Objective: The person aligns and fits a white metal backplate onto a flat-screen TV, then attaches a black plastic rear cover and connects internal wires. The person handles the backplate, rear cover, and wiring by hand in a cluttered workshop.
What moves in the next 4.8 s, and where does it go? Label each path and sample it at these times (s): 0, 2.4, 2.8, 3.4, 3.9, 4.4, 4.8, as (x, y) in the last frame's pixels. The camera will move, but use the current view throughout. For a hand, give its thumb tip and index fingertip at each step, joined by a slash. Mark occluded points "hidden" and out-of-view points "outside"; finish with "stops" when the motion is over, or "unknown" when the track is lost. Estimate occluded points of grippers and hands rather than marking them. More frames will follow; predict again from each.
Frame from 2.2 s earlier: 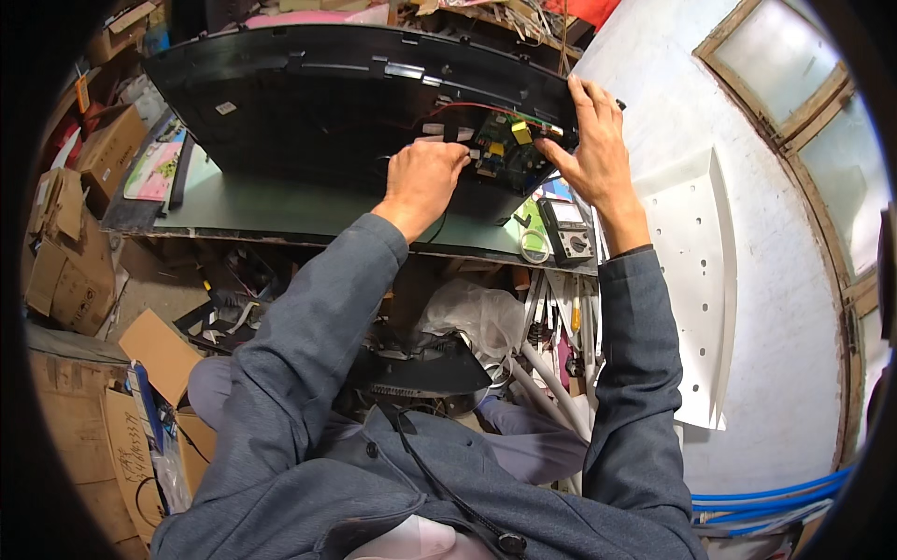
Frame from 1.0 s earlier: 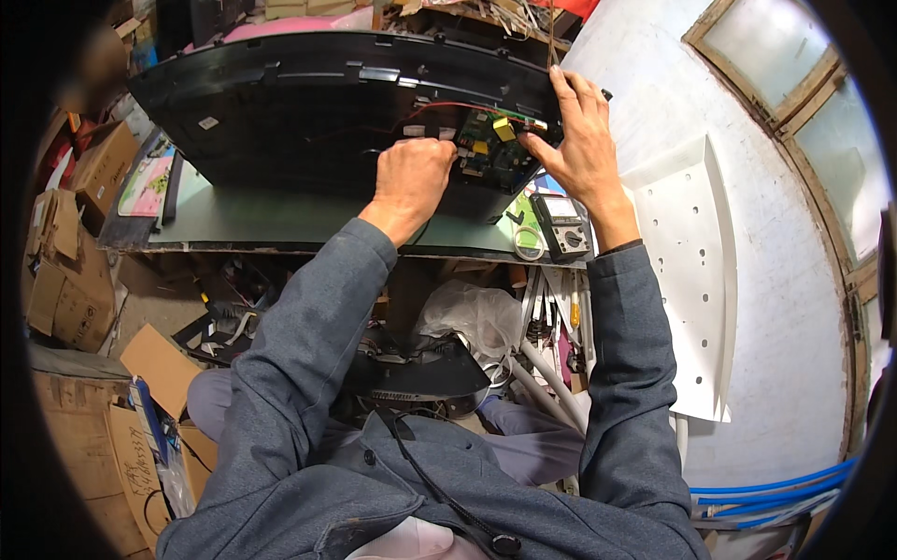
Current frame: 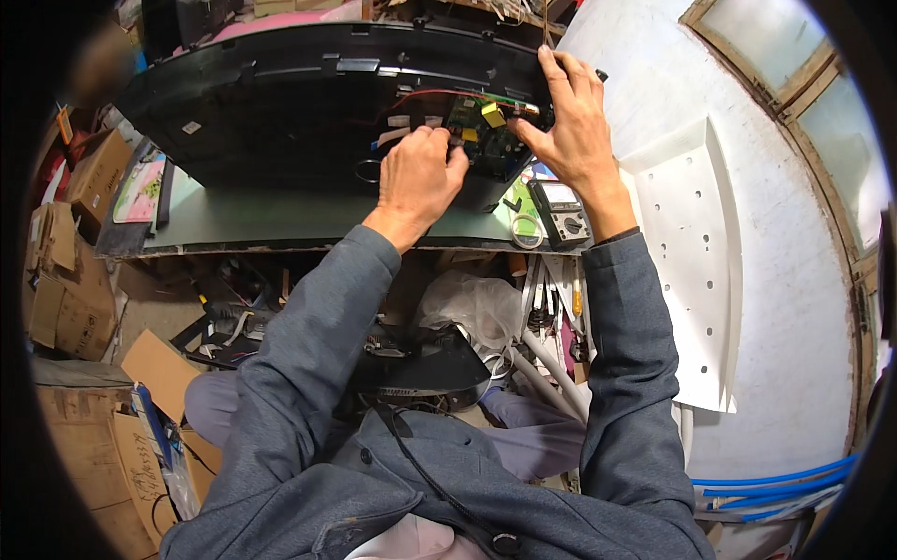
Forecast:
black flat-screen TV chassis with circuit board: (341, 116) (364, 149) (367, 146) (341, 120) (339, 121) (324, 102) (348, 115)
black plastic TV rear cover: (392, 361) (392, 361) (339, 363) (336, 355) (309, 336) (384, 242) (558, 208)
left hand: (460, 147)/(446, 141) (342, 38)/(353, 8) (344, 38)/(356, 8) (329, 42)/(340, 14) (326, 42)/(341, 17) (324, 45)/(339, 21) (328, 39)/(341, 18)

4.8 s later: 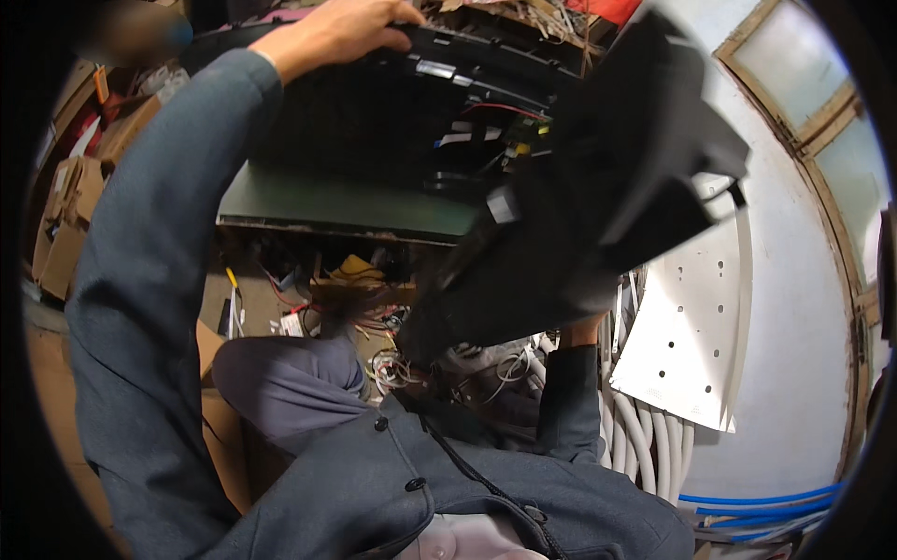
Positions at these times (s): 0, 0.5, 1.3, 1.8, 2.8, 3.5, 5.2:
black flat-screen TV chassis with circuit board: (399, 112) (413, 129) (405, 117) (406, 114) (405, 91) (402, 100) (390, 119)
black plastic TV rear cover: (582, 217) (578, 365) (526, 371) (511, 349) (406, 235) (461, 296) (455, 261)
grey ribbon cable with white connector: hidden (690, 362) (690, 362) (588, 368) (485, 157) (471, 212) (445, 218)
right hand: (601, 276)/(575, 252) (613, 267)/(589, 295) (532, 266)/(522, 294) (604, 252)/(594, 248) (492, 169)/(481, 158) (498, 217)/(473, 194) (465, 244)/(466, 206)

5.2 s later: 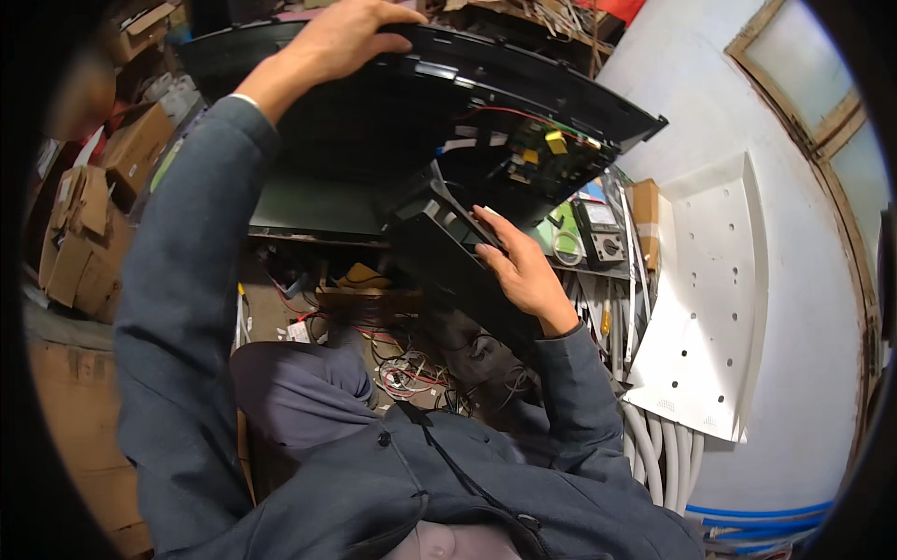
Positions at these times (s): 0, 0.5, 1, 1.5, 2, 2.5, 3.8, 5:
grey ribbon cable with white connector: (455, 221) (475, 214) (489, 202) (492, 195) (495, 195) (506, 194) hidden hidden
left hand: (401, 43)/(416, 17) (394, 42)/(409, 16) (396, 42)/(413, 15) (389, 40)/(405, 16) (391, 40)/(407, 14) (396, 48)/(406, 23) (385, 58)/(405, 28) (520, 182)/(548, 157)
right hand: (476, 249)/(478, 210) (490, 209)/(487, 202) (495, 198)/(493, 189) (496, 193)/(498, 191) (497, 192)/(492, 191) (512, 190)/(515, 182) (519, 202)/(531, 205) (526, 209)/(530, 206)

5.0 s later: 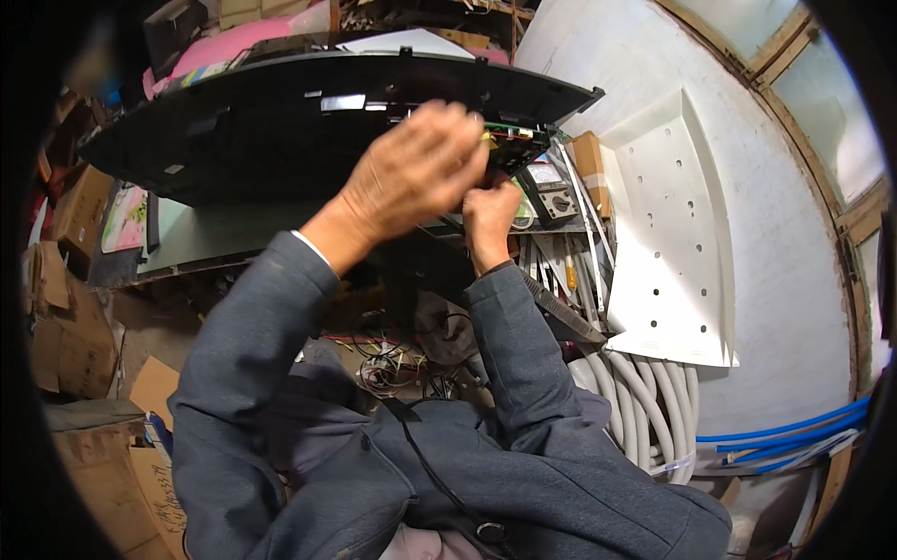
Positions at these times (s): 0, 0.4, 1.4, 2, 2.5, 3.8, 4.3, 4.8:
black flat-screen TV chassis with circuit board: (336, 137) (330, 134) (329, 132) (326, 138) (320, 137) (346, 222) (329, 226) (303, 212)
black plastic TV rear cover: (451, 269) (451, 269) (451, 269) (468, 274) (488, 261) (465, 316) (451, 355) (451, 355)
left hand: (456, 168)/(480, 137) (441, 199)/(438, 198) (437, 195)/(435, 198) (435, 197)/(434, 196) (432, 198)/(430, 199) (460, 253)/(440, 242) (438, 265)/(432, 250) (399, 336)/(395, 336)
right hand: (470, 188)/(473, 184) (467, 185)/(474, 184) (543, 141)/(556, 138) (496, 299)/(515, 275) (506, 282)/(528, 254) (476, 314)/(490, 287) (458, 241)/(471, 230) (448, 178)/(485, 176)

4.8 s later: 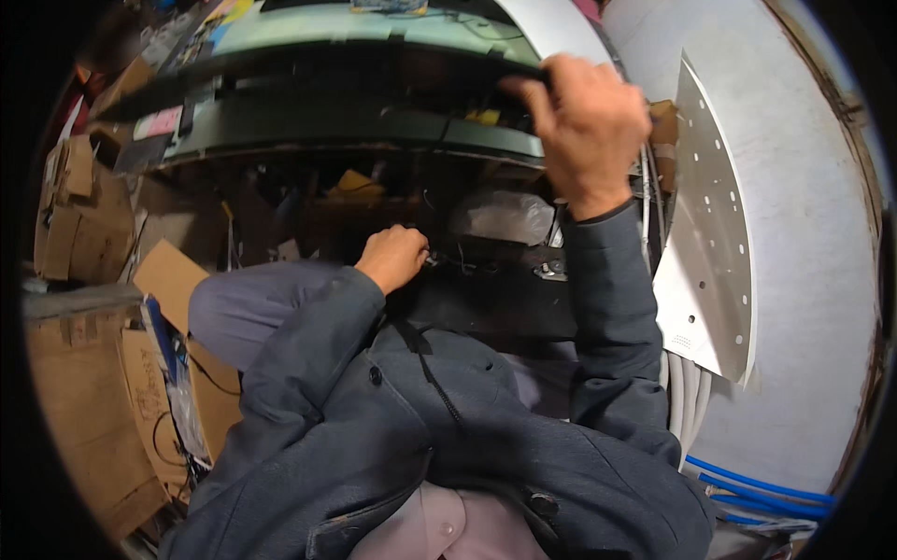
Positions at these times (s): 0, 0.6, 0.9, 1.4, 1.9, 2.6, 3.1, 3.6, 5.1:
black flat-screen TV chassis with circuit board: (336, 87) (339, 81) (332, 73) (338, 50) (346, 44) (352, 38) (353, 33) (350, 38) (364, 35)
black plastic TV rear cover: (484, 291) (484, 291) (484, 291) (484, 291) (451, 260) (484, 233) (478, 214) (475, 226) (484, 220)
grey ribbon cable with white connector: hidden (393, 277) (394, 267) (398, 255) (430, 201) (476, 148) (474, 112) (453, 121) hidden
left hand: (423, 252)/(419, 251) (372, 255)/(382, 243) (375, 318)/(389, 318) (391, 279)/(398, 276) (436, 197)/(439, 197) (477, 139)/(483, 144) (479, 110)/(482, 110) (457, 135)/(454, 124) (472, 110)/(475, 117)
right hand: (510, 79)/(553, 86) (534, 40)/(572, 49) (524, 42)/(555, 41) (526, 35)/(575, 46) (527, 18)/(575, 39) (525, 10)/(571, 24) (518, 12)/(570, 24) (516, 15)/(569, 28) (527, 7)/(575, 10)

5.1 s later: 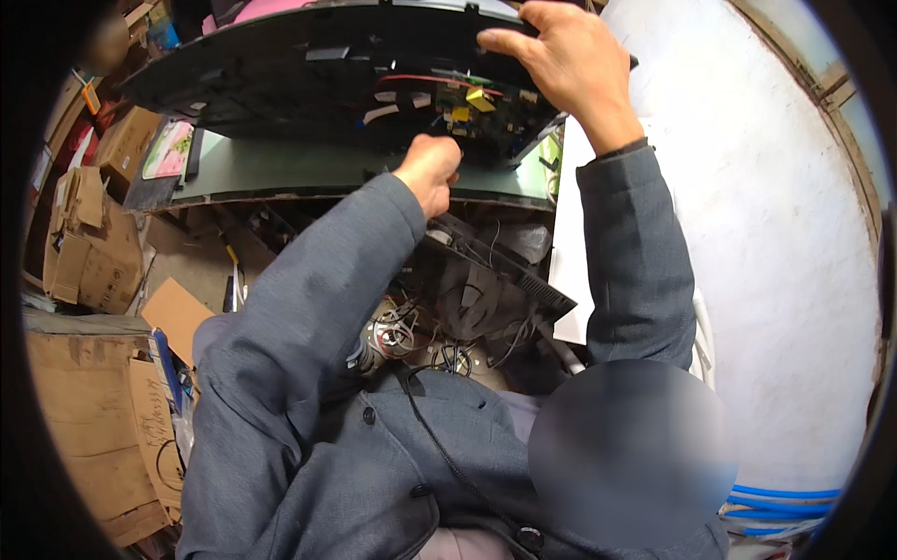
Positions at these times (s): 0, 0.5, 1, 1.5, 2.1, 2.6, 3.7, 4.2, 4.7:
black flat-screen TV chassis with circuit board: (343, 78) (366, 80) (356, 75) (343, 108) (325, 125) (316, 123) (314, 120) stops
left hand: (457, 146)/(460, 153) (447, 157)/(459, 158) (450, 155)/(455, 155) (449, 164)/(444, 155) (451, 158)/(447, 154) (442, 160)/(438, 153) stops
right hand: (489, 36)/(537, 33) (479, 44)/(519, 35) (485, 45)/(527, 43) (462, 88)/(511, 84) (458, 103)/(503, 98) (447, 107)/(494, 101) (441, 100)/(489, 94) stops

